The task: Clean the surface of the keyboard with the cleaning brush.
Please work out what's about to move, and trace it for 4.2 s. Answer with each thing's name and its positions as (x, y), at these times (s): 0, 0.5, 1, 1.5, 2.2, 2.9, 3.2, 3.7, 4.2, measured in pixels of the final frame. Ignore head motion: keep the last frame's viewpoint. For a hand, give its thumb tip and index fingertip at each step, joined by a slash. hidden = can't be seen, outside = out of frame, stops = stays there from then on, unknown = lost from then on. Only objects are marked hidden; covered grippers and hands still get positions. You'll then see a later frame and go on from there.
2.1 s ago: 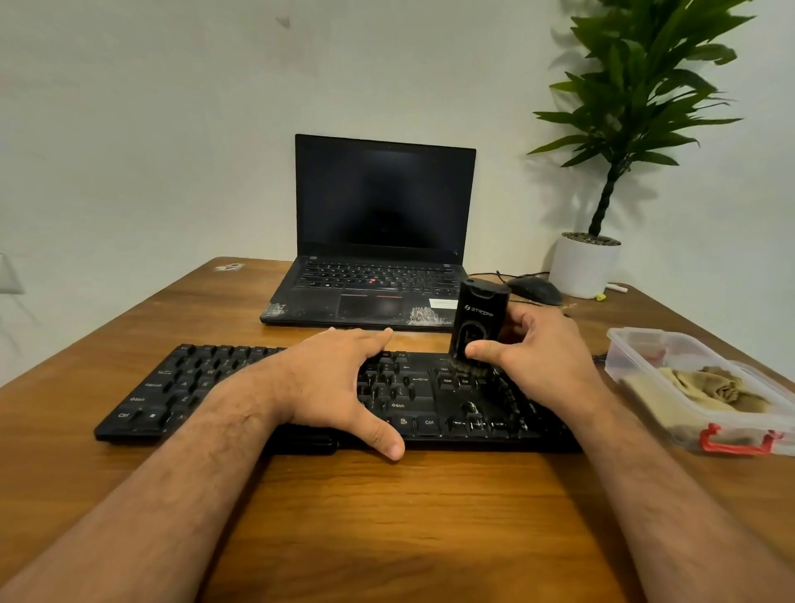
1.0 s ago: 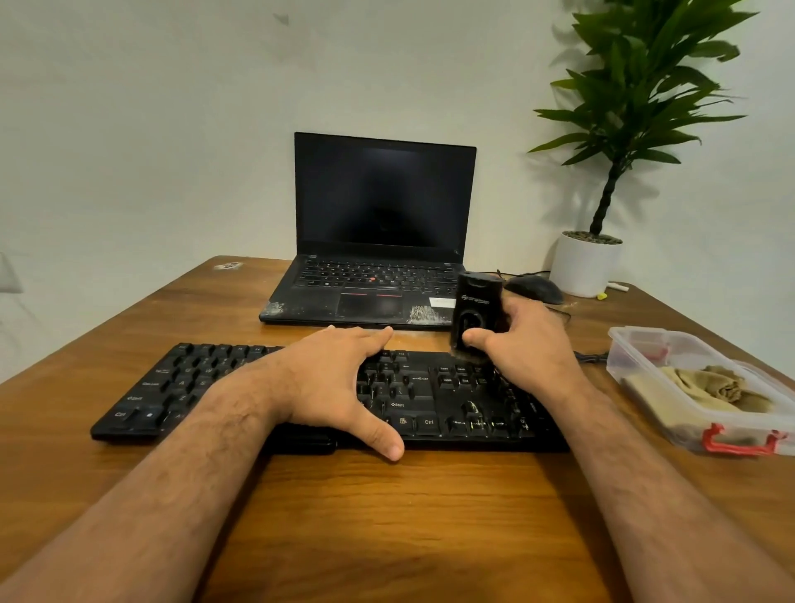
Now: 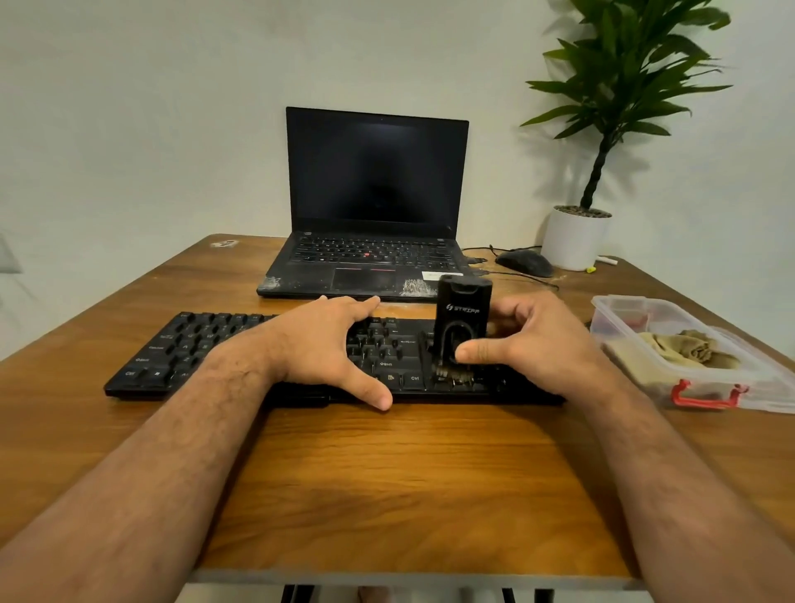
black cleaning brush: (461, 326) (483, 334) (461, 335) (480, 329) (521, 278) (501, 296) (501, 292) (526, 288) (511, 314)
left hand: (393, 407)/(380, 297) (391, 407)/(381, 297) (389, 404)/(380, 296) (388, 404)/(379, 297) (409, 403)/(402, 299) (458, 403)/(441, 308) (470, 389)/(441, 299) (459, 300)/(446, 279) (423, 314)/(453, 297)
right hand: (452, 355)/(454, 315) (480, 368)/(470, 330) (464, 369)/(449, 334) (479, 361)/(468, 329) (525, 280)/(516, 279) (497, 295)/(510, 260) (497, 292)/(511, 258) (520, 289)/(536, 257) (511, 320)/(509, 281)

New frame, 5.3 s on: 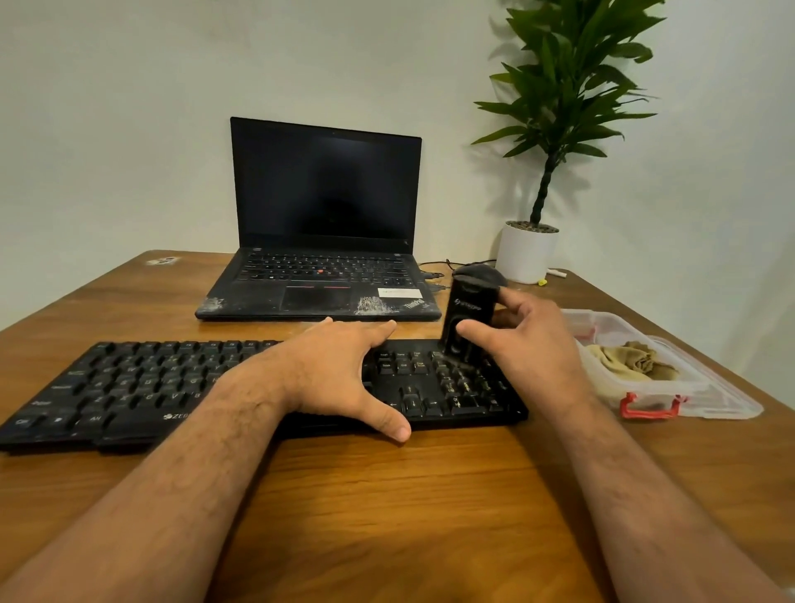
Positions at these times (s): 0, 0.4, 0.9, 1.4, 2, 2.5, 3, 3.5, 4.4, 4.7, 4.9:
black cleaning brush: (468, 320) (487, 313) (471, 316) (471, 316) (463, 338) (472, 345) (483, 326) (480, 341) (479, 352) (483, 348) (501, 340)
right hand: (459, 322)/(471, 283) (478, 314)/(495, 279) (464, 327)/(472, 284) (467, 329)/(472, 284) (465, 352)/(460, 309) (476, 361)/(462, 323) (478, 336)/(480, 294) (476, 343)/(489, 296) (471, 366)/(493, 344) (477, 359)/(498, 338) (488, 347)/(514, 329)

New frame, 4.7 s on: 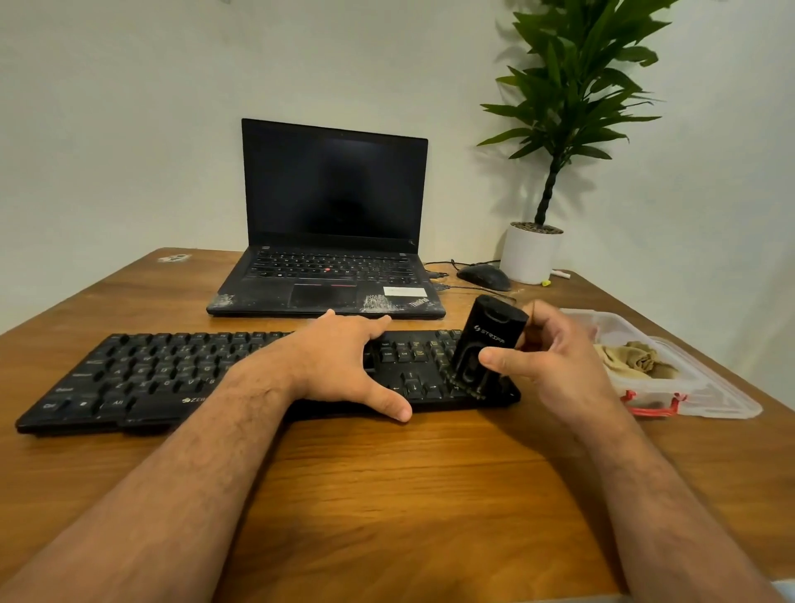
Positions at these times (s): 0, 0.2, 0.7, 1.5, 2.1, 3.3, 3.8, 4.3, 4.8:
black cleaning brush: (486, 344) (503, 336) (484, 339) (464, 338) (480, 332) (474, 311) (486, 309) (471, 302) (463, 305)
right hand: (480, 355)/(501, 335) (490, 343)/(517, 326) (470, 346)/(495, 327) (469, 348)/(455, 310) (486, 341)/(476, 305) (469, 328)/(468, 295) (471, 321)/(479, 298) (457, 314)/(474, 278) (448, 316)/(469, 283)

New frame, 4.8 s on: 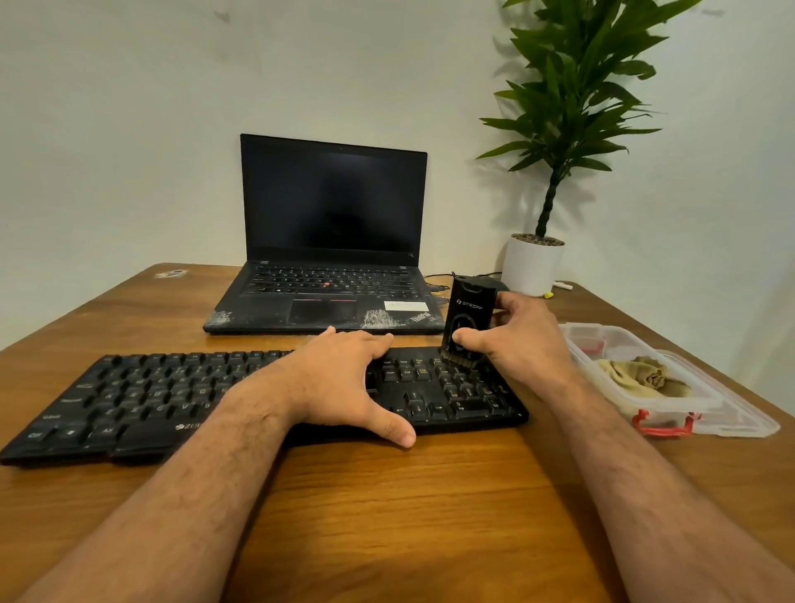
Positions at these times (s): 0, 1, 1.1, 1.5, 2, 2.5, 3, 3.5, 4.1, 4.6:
black cleaning brush: (468, 321) (512, 372) (526, 362) (459, 335) (455, 320) (476, 316) (491, 322) (472, 335) (493, 333) (469, 347)
left hand: (416, 440)/(399, 330) (414, 440)/(392, 332) (415, 440)/(392, 333) (413, 442)/(394, 332) (410, 446)/(396, 330) (386, 450)/(381, 322) (394, 447)/(381, 324) (394, 447)/(379, 327) (396, 443)/(381, 325) (395, 441)/(377, 325)
right hand: (453, 332)/(474, 298) (490, 391)/(519, 341) (492, 381)/(524, 336) (446, 352)/(464, 307) (445, 330)/(461, 301) (458, 323)/(476, 300) (466, 332)/(494, 299) (451, 351)/(474, 311) (467, 349)/(492, 310) (452, 366)/(472, 319)

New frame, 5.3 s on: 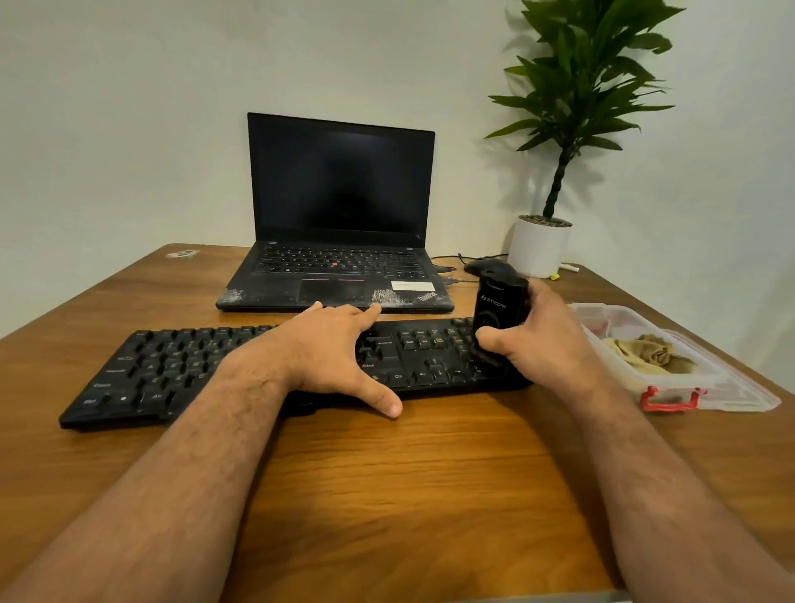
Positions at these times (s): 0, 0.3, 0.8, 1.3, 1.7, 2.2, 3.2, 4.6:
black cleaning brush: (499, 318) (501, 331) (482, 301) (484, 302) (488, 295) (508, 314) (504, 297) (652, 442)
left hand: (402, 407)/(382, 301) (399, 407)/(381, 301) (394, 412)/(380, 302) (389, 414)/(380, 299) (389, 418)/(382, 299) (391, 415)/(383, 297) (390, 418)/(382, 301) (521, 408)/(551, 376)
right hand: (474, 333)/(497, 289) (492, 352)/(495, 308) (460, 316)/(481, 280) (461, 318)/(484, 280) (464, 307)/(493, 275) (482, 330)/(505, 289) (490, 290)/(498, 279) (645, 410)/(630, 395)

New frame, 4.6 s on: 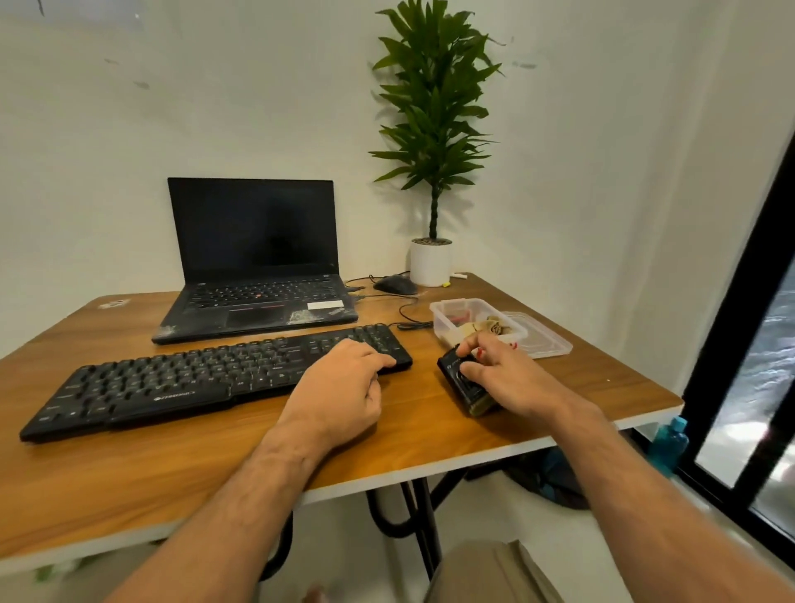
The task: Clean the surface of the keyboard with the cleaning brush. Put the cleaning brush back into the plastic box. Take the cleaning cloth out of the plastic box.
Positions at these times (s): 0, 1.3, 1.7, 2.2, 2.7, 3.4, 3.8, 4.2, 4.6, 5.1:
tan cleaning cloth: (484, 331) hidden hidden (470, 307) (386, 304) (271, 355) (253, 348) (238, 350) (232, 351) (240, 351)
left hand: (379, 370)/(401, 347) (415, 323)/(424, 307) (417, 325)/(429, 309) (410, 327)/(428, 308) (333, 266)/(343, 266) (260, 325)/(267, 318) (247, 324)/(239, 325) (200, 306)/(215, 314) (206, 290)/(220, 314) (227, 300)/(203, 301)
right hand: (459, 359)/(452, 351) (461, 334)/(458, 323) (457, 334)/(452, 321) (469, 291)/(458, 285) (409, 297)/(386, 283) (292, 347)/(269, 333) (274, 320)/(250, 327) (245, 333)/(241, 304) (238, 322)/(229, 320) (237, 335)/(249, 338)

